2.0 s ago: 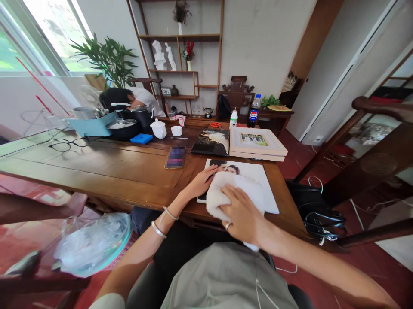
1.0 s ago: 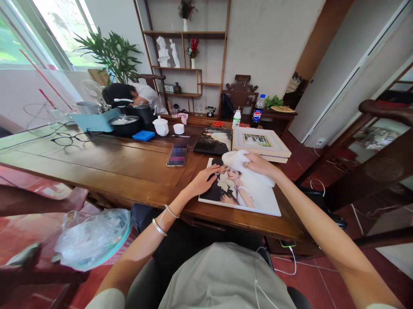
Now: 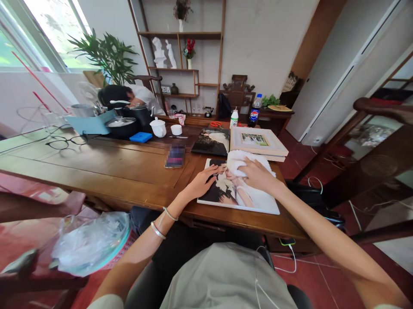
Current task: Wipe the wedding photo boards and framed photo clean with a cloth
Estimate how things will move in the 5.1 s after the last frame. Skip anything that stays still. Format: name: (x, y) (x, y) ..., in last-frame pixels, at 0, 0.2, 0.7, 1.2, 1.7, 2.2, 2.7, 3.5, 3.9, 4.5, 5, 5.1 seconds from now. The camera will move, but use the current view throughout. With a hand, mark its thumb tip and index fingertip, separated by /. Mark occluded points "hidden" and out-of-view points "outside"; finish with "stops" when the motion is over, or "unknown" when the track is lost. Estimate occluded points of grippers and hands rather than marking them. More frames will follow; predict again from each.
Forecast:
white fluffy cloth: (248, 169) (243, 167) (240, 184) (245, 178) (248, 175) (251, 185) (257, 170) (260, 186) (260, 167) (257, 188) (256, 185) (255, 198)
right hand: (245, 177)/(237, 174) (240, 179)/(231, 177) (239, 207)/(229, 199) (243, 198)/(232, 196) (247, 190)/(242, 188) (251, 209)/(242, 208) (254, 180)/(251, 179) (267, 199)/(255, 199) (260, 176)/(253, 173) (263, 209)/(248, 207) (250, 205)/(241, 202) (253, 225)/(242, 222)

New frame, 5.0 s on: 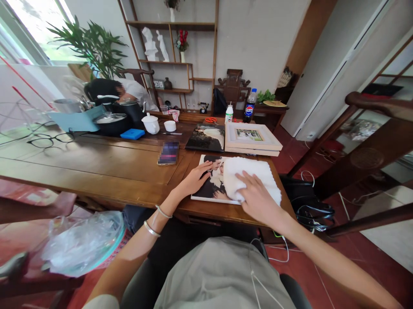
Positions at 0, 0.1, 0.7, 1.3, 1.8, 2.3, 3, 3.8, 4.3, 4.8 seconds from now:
white fluffy cloth: (250, 179) (249, 193) (246, 164) (239, 177) (240, 164) (240, 165) (253, 170) (235, 187) (241, 178) (250, 182)
right hand: (244, 200)/(236, 196) (247, 219)/(236, 217) (236, 178)/(233, 173) (230, 194)/(225, 187) (230, 177)/(227, 173) (229, 178)/(227, 173) (244, 184)/(240, 179) (219, 209)/(217, 200) (224, 192)/(222, 185) (240, 195)/(234, 189)

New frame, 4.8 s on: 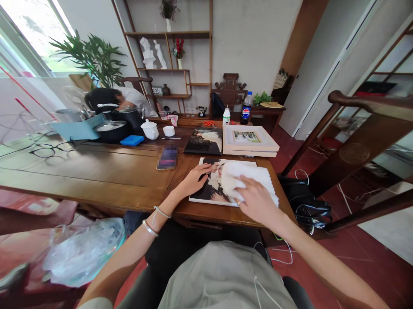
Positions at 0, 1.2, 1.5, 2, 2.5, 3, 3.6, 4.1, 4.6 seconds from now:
white fluffy cloth: (248, 184) (216, 158) (232, 160) (248, 187) (254, 169) (253, 178) (249, 191) (253, 170) (241, 179)
right hand: (238, 197)/(232, 191) (203, 160)/(207, 162) (227, 169)/(225, 166) (247, 212)/(240, 210) (250, 178)/(244, 176) (250, 194)/(244, 193) (246, 218)/(239, 213) (243, 182)/(240, 178) (227, 195)/(225, 189)

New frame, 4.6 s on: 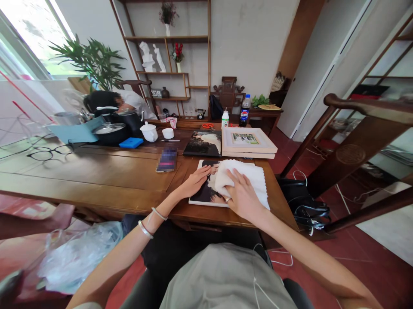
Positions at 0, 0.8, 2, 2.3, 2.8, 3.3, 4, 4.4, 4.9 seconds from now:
white fluffy cloth: (241, 180) (244, 170) (251, 188) (253, 168) (252, 183) (254, 178) (250, 165) (239, 203) (247, 165)
right hand: (227, 197)/(225, 191) (238, 181)/(231, 177) (255, 209)/(240, 208) (251, 180)/(243, 177) (246, 200)/(242, 199) (251, 191)/(245, 191) (241, 175)/(240, 174) (241, 235)/(232, 232) (240, 174)/(238, 173)

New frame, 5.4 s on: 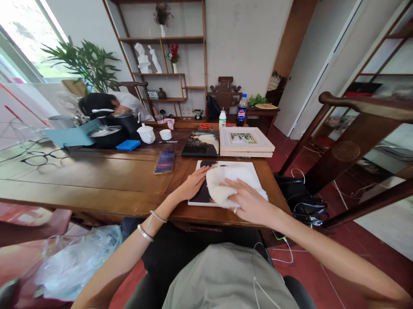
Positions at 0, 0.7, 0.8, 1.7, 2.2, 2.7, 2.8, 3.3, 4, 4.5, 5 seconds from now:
white fluffy cloth: (234, 185) (234, 194) (230, 189) (232, 183) (226, 195) (233, 171) (229, 165) (215, 160) (238, 193) (240, 166) (234, 183)
right hand: (235, 208)/(225, 204) (228, 223)/(222, 217) (229, 214)/(220, 208) (222, 205)/(218, 198) (208, 218)/(208, 210) (229, 183)/(224, 182) (225, 174)/(222, 173) (214, 168)/(210, 170) (242, 218)/(228, 216) (234, 177)/(228, 176) (237, 204)/(223, 200)

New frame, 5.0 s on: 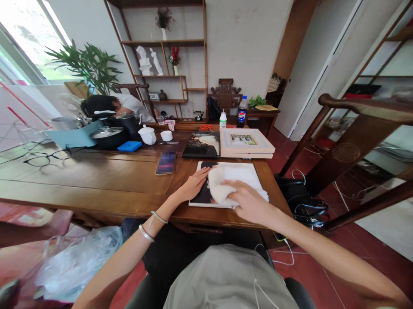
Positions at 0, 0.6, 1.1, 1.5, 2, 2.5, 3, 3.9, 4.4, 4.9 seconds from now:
white fluffy cloth: (235, 184) (250, 196) (247, 165) (248, 197) (244, 165) (233, 196) (245, 163) (233, 181) (230, 183) (213, 161)
right hand: (237, 205)/(223, 200) (255, 218)/(241, 217) (247, 175)/(241, 175) (249, 224)/(236, 222) (238, 174)/(234, 173) (233, 224)/(222, 219) (241, 172)/(240, 172) (211, 196)/(212, 189) (217, 201)/(215, 195) (210, 168)/(203, 168)

